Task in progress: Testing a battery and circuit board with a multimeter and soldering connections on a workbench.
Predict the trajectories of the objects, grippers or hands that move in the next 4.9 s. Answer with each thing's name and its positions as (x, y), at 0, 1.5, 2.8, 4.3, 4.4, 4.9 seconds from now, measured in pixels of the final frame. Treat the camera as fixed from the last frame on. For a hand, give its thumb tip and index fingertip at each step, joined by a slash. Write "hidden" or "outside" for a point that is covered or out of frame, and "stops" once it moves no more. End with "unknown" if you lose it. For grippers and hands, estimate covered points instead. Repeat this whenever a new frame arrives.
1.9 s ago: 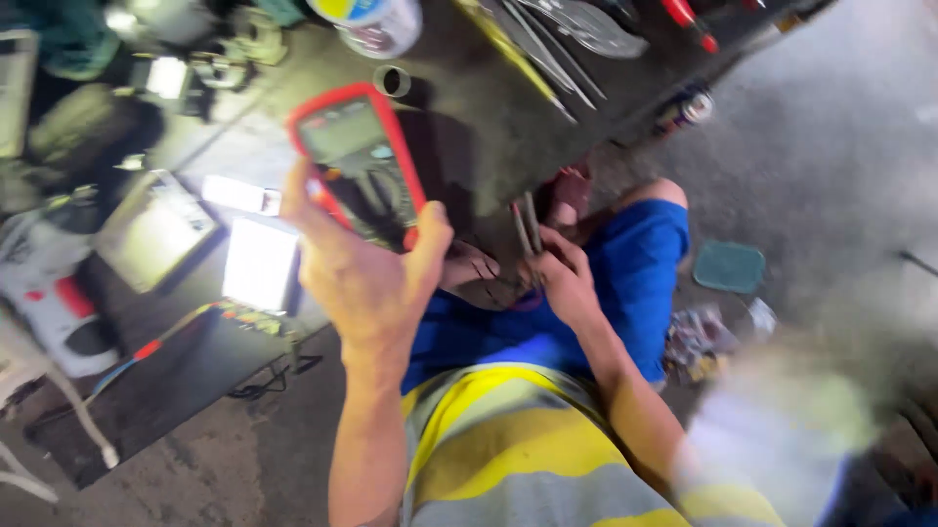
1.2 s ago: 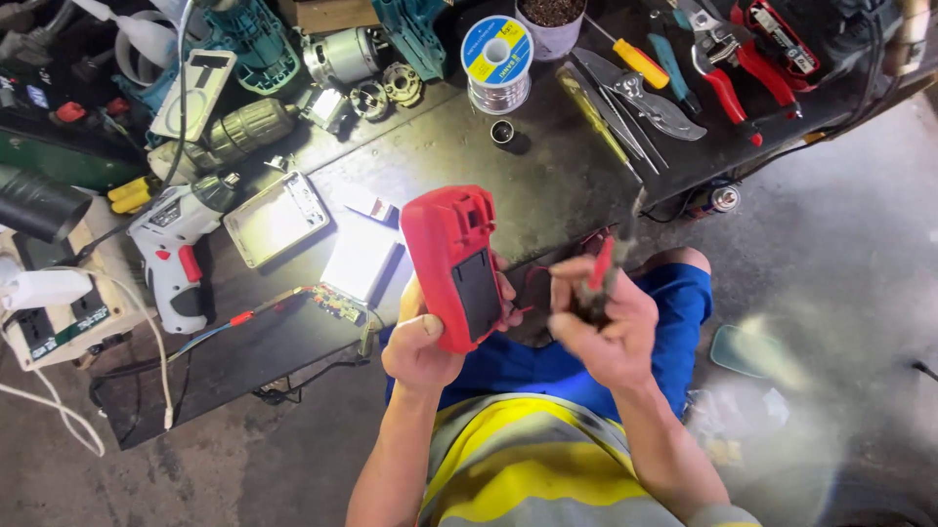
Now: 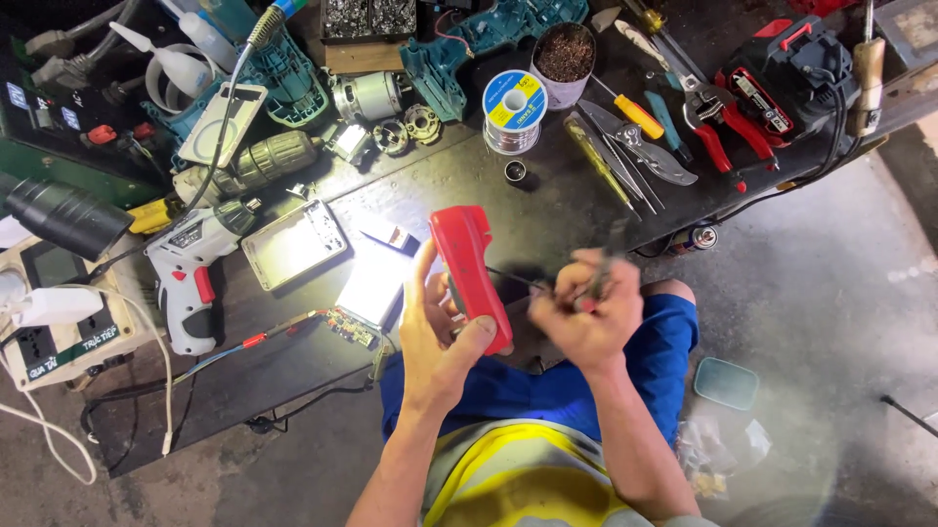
red digital multimeter: (469, 278) (488, 206) (485, 201) (484, 196) (484, 194) (479, 202)
red and grey test probe: (598, 281) (558, 192) (562, 199) (566, 197) (579, 193) (463, 426)
black and grey test probe: (611, 256) hidden hidden hidden hidden (503, 412)
left hand: (490, 319)/(438, 238) (474, 223)/(497, 226) (495, 231)/(491, 243) (479, 222)/(494, 247) (480, 225)/(492, 254) (457, 465)/(453, 420)
right hand: (551, 285)/(569, 287) (512, 233)/(535, 233) (506, 232)/(542, 241) (514, 224)/(548, 235) (511, 234)/(553, 235) (497, 436)/(503, 449)

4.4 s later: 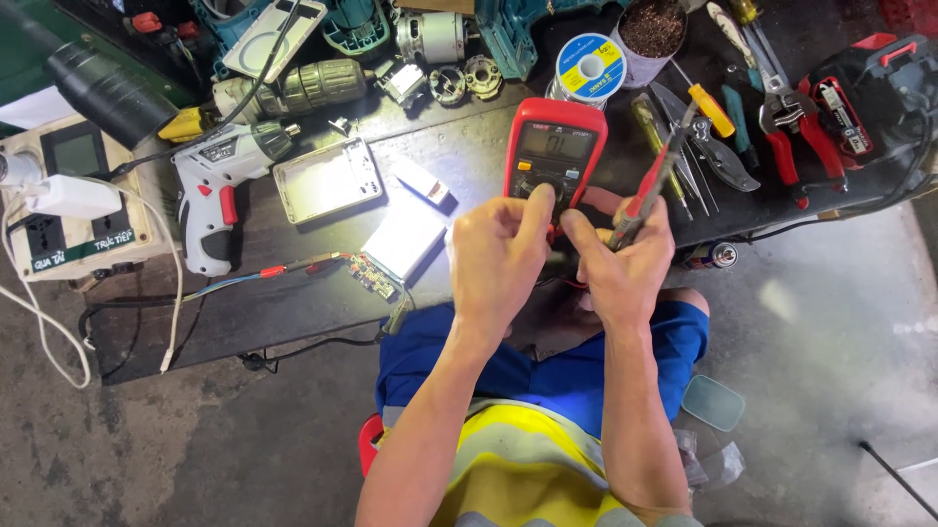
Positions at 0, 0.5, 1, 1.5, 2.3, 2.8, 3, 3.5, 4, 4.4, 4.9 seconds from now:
red and grey test probe: (652, 183) (484, 401) (278, 404) (243, 362) (292, 378) (277, 367) (277, 385) (229, 345) (268, 331) (265, 315) (266, 314)
black and grey test probe: hidden (520, 394) (462, 350) (463, 343) (462, 332) (420, 348) (417, 357) (437, 348) (439, 328) (429, 335) (425, 335)
left hand: (542, 198)/(546, 231) (482, 438)/(483, 393) (312, 374)/(335, 344) (304, 315)/(330, 295) (336, 365)/(341, 345) (325, 357)/(346, 343) (333, 368)/(350, 348) (305, 318)/(317, 308) (336, 298)/(340, 287) stops
right hand: (568, 214)/(613, 223) (512, 417)/(514, 431) (466, 388)/(445, 374) (454, 344)/(445, 334) (435, 322)/(454, 324) (399, 323)/(395, 320) (398, 334)/(394, 328) (407, 335)/(418, 316) (400, 312)/(406, 303) (390, 314)/(397, 307) (388, 318)/(394, 308)

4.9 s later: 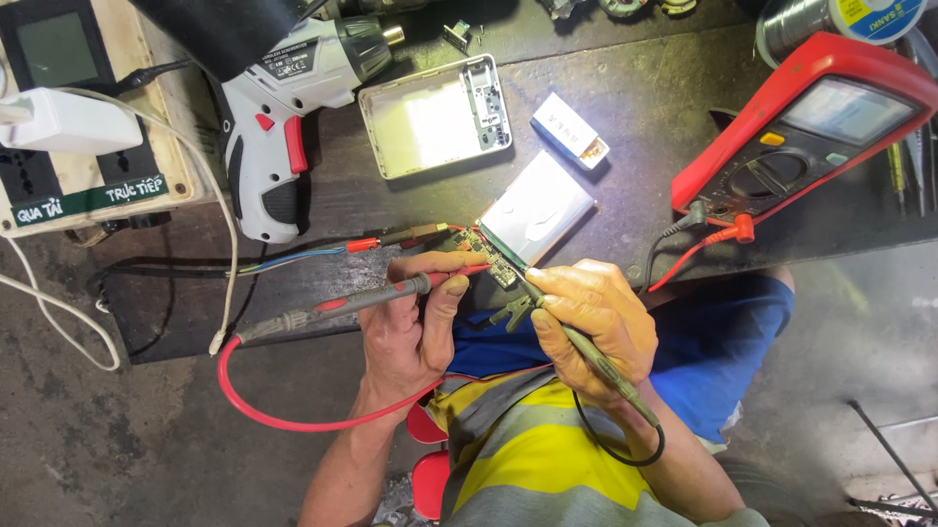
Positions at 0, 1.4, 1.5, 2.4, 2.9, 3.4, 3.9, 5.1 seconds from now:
red and grey test probe: (363, 300) (366, 293) (367, 292) (367, 283) (368, 279) (374, 279) (372, 280) (359, 284)
black and grey test probe: (586, 348) (586, 346) (587, 346) (605, 347) (591, 340) (596, 341) (596, 341) (605, 353)
right hand: (530, 317)/(538, 305) (529, 308)/(542, 304) (529, 309)/(542, 302) (560, 309)/(565, 299) (537, 302)/(548, 299) (539, 302)/(553, 297) (542, 302)/(556, 297) (559, 310)/(565, 303)

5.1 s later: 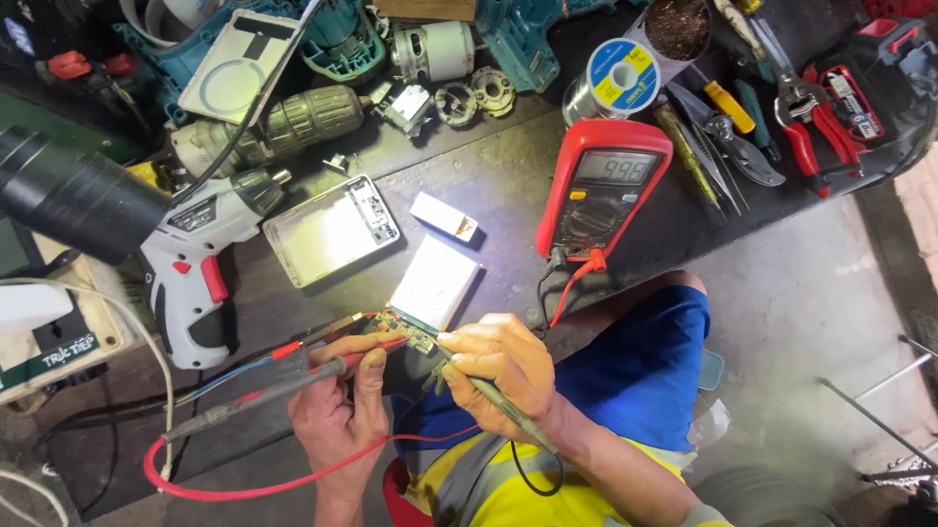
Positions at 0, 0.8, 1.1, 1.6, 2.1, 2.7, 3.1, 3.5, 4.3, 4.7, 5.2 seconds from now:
red and grey test probe: (278, 389) (300, 381) (299, 382) (297, 383) (296, 382) (291, 377) (290, 377) (288, 379) (282, 386) (288, 385) (301, 380)
left hand: (378, 356)/(372, 348) (378, 348)/(375, 344) (378, 349)/(377, 344) (379, 346)/(377, 339) (391, 344)/(379, 333) (392, 340)/(378, 331) (391, 339)/(378, 333) (391, 340)/(377, 334) (386, 348)/(382, 337) (385, 343)/(391, 332) (397, 335)/(385, 334)

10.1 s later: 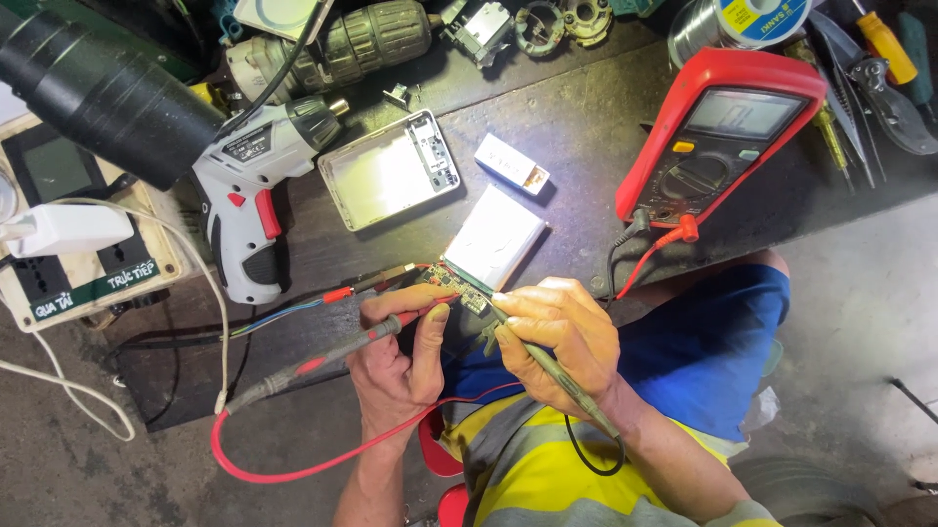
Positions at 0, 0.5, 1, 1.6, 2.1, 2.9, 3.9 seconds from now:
red and grey test probe: (339, 353) (336, 356) (341, 355) (341, 352) (341, 357) (347, 365) (366, 385)
left hand: (435, 309)/(432, 297) (435, 310)/(433, 300) (438, 308)/(439, 301) (436, 308)/(437, 301) (434, 310)/(434, 300) (447, 309)/(435, 302) (442, 329)/(440, 317)

